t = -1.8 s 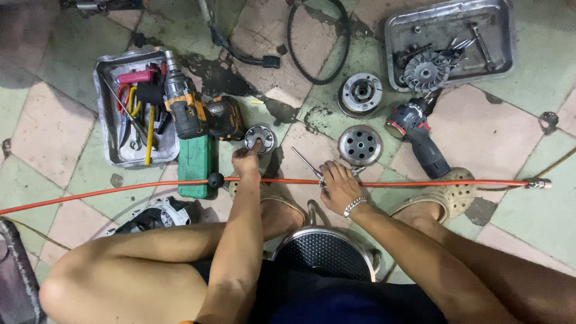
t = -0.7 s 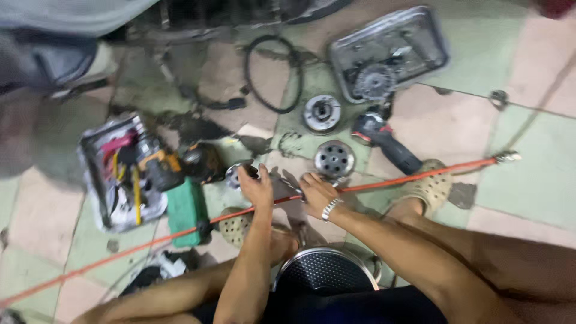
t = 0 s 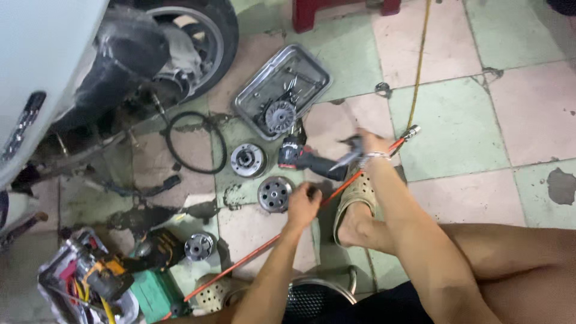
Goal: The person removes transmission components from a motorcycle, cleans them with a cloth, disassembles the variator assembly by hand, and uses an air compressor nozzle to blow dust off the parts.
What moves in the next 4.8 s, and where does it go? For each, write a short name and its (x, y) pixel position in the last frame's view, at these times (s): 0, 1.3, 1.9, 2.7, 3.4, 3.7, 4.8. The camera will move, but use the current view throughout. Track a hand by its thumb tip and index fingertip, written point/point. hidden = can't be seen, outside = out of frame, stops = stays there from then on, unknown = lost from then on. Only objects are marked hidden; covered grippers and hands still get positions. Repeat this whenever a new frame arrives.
metal air blow gun: (351, 153) (283, 169) (240, 162) (256, 150) (263, 130) (264, 126) (279, 125)
orange air hose: (270, 242) (291, 220) (233, 227) (240, 226) (237, 233) (244, 228) (312, 234)
left hand: (318, 192)/(312, 186) (239, 149)/(246, 155) (206, 163)/(220, 164) (232, 157)/(244, 160) (242, 160)/(241, 158) (252, 154)/(230, 148) (267, 156)/(267, 158)
right hand: (358, 131)/(359, 135) (254, 168)/(263, 159) (241, 139)/(247, 136) (261, 128)/(266, 125) (263, 110)/(274, 100) (258, 113)/(273, 98) (281, 83)/(289, 88)

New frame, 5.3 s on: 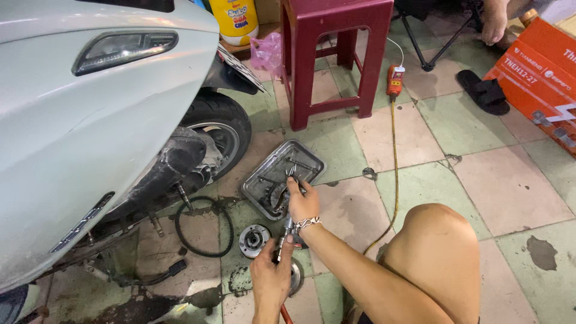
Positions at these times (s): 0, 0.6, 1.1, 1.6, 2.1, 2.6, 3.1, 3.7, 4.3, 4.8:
metal air blow gun: (290, 212) (291, 211) (287, 219) (286, 214) (306, 194) (317, 162) (261, 230) (240, 245) (271, 238) (251, 236)
orange air hose: (285, 314) (291, 312) (298, 315) (286, 313) (286, 282) outside outside outside outside (261, 323)
left hand: (289, 238)/(280, 251) (287, 241)/(281, 246) (284, 248)/(294, 262) (287, 241)/(293, 252) (306, 284)/(313, 282) outside outside (210, 285)/(206, 282) (264, 292)/(252, 283) (285, 309)/(282, 281)
right hand: (291, 179)/(296, 181) (290, 180)/(298, 178) (283, 197)/(287, 194) (277, 191)/(279, 201) (314, 162)/(306, 173) (334, 150)/(317, 153) (257, 209)/(252, 216) (230, 241)/(231, 245) (261, 226)/(263, 235) (238, 233)/(242, 241)

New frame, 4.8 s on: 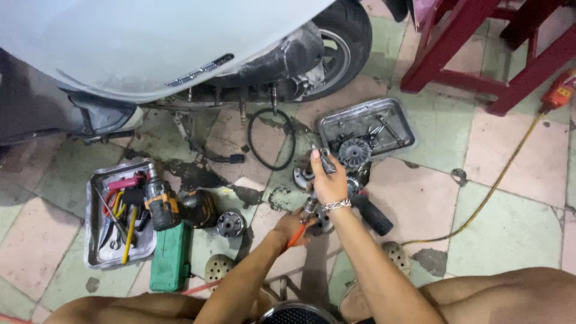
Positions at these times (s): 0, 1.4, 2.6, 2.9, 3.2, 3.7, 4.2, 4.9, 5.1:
orange air hose: (295, 237) (296, 237) (294, 244) (294, 245) stops

